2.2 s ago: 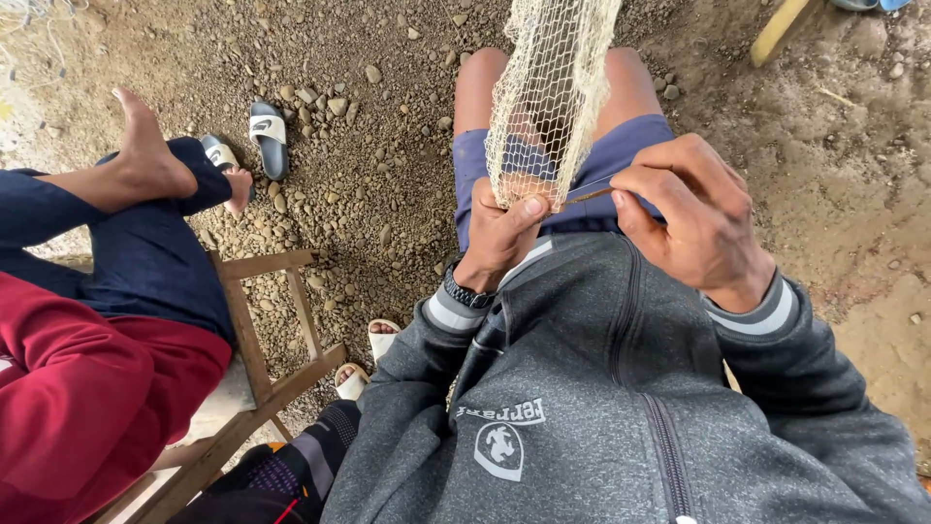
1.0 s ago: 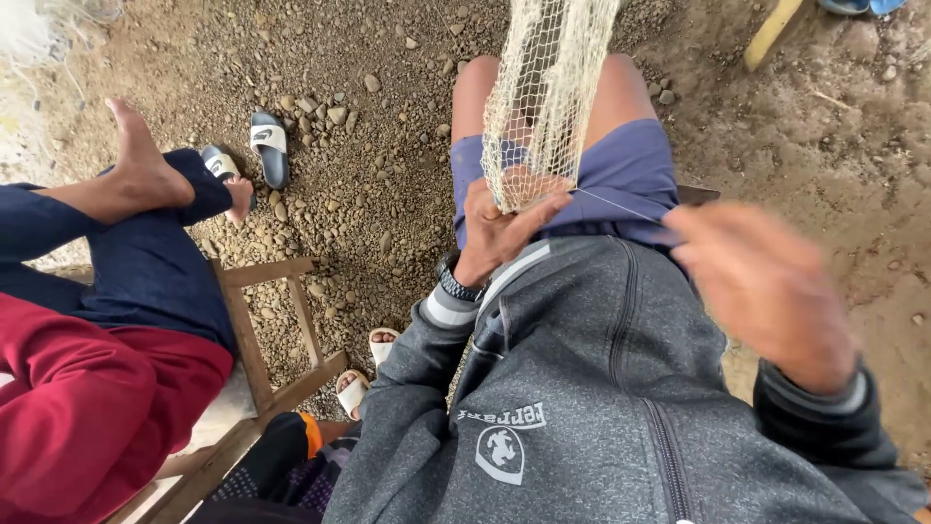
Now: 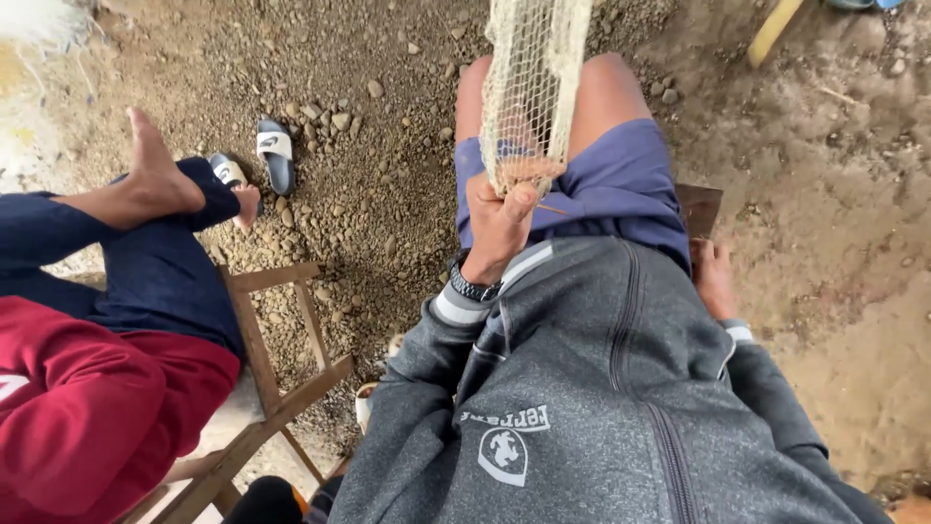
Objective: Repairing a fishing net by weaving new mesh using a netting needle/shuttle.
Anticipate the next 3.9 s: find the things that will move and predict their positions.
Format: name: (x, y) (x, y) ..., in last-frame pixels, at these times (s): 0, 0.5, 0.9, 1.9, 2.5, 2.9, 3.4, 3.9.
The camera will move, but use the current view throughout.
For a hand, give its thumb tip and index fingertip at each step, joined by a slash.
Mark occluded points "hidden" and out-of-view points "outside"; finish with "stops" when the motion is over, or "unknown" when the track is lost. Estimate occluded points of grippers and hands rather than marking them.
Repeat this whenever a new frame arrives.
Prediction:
wooden netting needle: (535, 202) (508, 158) (507, 157) hidden hidden hidden hidden hidden
small dark knife: hidden (696, 235) (762, 212) (588, 199) (585, 190) (589, 189) (594, 199) hidden
left hand: (532, 185)/(552, 169) (504, 203)/(518, 181) (535, 185)/(546, 158) (535, 236)/(551, 212) (510, 207)/(557, 209) (522, 214)/(539, 205) (536, 189)/(542, 223) (535, 189)/(539, 224)
right hand: (696, 252)/(700, 243) (697, 258)/(701, 237) (778, 186)/(775, 187) (585, 198)/(579, 196) (582, 188)/(581, 188) (586, 186)/(584, 184) (588, 193)/(582, 185) (591, 195)/(579, 189)

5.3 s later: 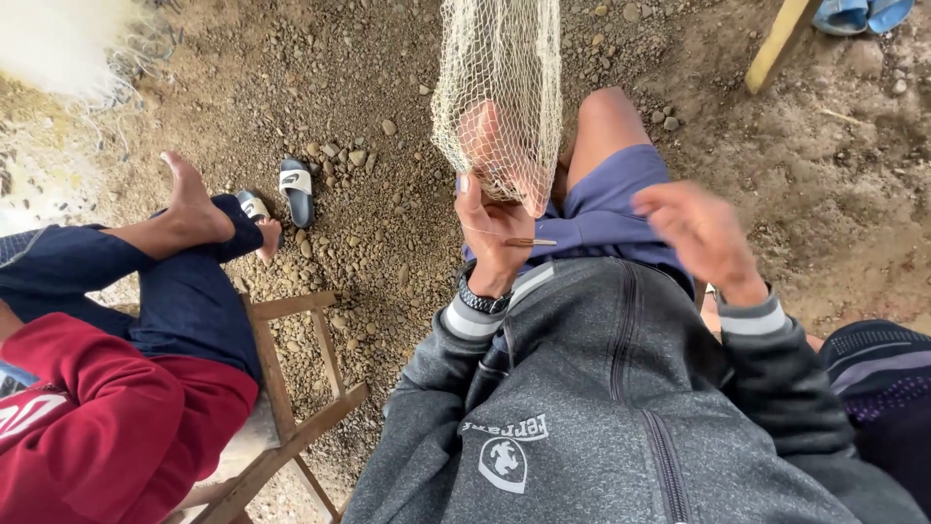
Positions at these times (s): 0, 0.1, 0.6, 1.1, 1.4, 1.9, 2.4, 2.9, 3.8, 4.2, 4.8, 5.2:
cream mesh fishing net: (500, 99) (509, 97) (515, 96) (514, 119) (533, 77) (593, 81) (642, 75) outside (652, 27) (648, 28) (641, 24) (625, 3)
wooden netting needle: (521, 242) (528, 242) (544, 251) (616, 188) (682, 130) (798, 179) (853, 181) (818, 49) (893, 11) (899, 11) (887, 17) (900, 16)
small dark knife: hidden hidden hidden hidden hidden hidden hidden hidden (484, 108) (482, 112) (476, 119) (421, 95)
left hand: (463, 186)/(489, 157) (466, 183)/(495, 152) (487, 199)/(481, 159) (411, 218)/(486, 137) (305, 212)/(362, 180) (321, 184)/(357, 173) (362, 107)/(511, 6) outside (446, 99)/outside (445, 106)/outside (442, 121)/outside (524, 129)/(442, 26)
right hand: (651, 220)/(639, 198) (583, 271)/(571, 228) (543, 269)/(544, 249) (635, 117)/(548, 159) (743, 69)/(672, 34) (841, 167)/(775, 184) (800, 196)/(821, 163) (801, 48)/(813, 60) (835, 11)/(858, 61) (842, 17)/(868, 64) (823, 34)/(772, 25) (880, 10)/outside

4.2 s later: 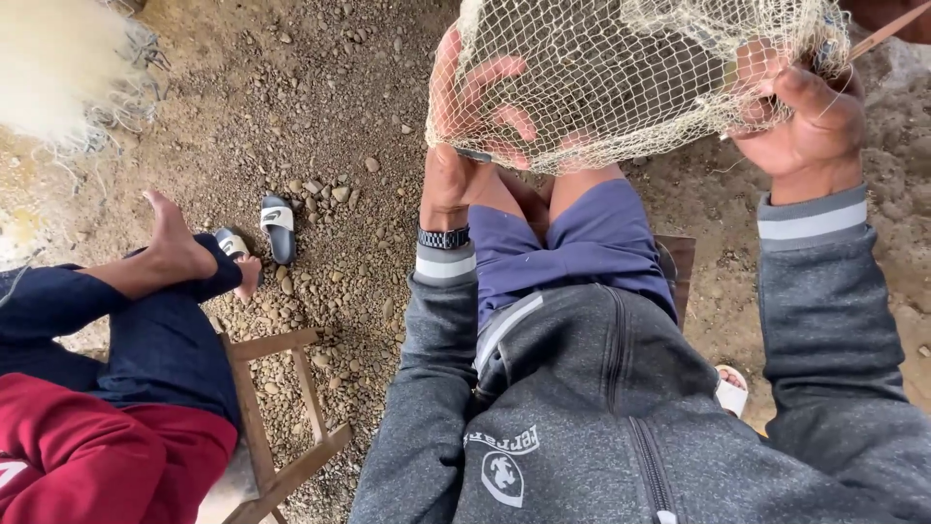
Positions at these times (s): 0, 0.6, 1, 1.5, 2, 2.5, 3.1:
cream mesh fishing net: (618, 80) (613, 77) (596, 58) (588, 64) (593, 70) (572, 101) (518, 137)
wooden netting needle: (826, 67) (817, 73) (828, 72) (830, 65) (813, 84) (778, 109) (684, 201)
small dark knife: (473, 153) (468, 159) (413, 137) (421, 142) (428, 147) (470, 191) (509, 232)
left hand: (440, 149)/(455, 33) (437, 162)/(436, 48) (509, 167)/(432, 77) (477, 187)/(437, 125) (403, 147)/(354, 65) (382, 198)/(383, 109) (447, 238)/(490, 162)
right hand: (781, 71)/(806, 109) (767, 85)/(723, 78) (811, 67)/(781, 45) (817, 57)/(795, 38) (775, 78)/(736, 73) (778, 79)/(742, 85) (674, 205)/(670, 207)

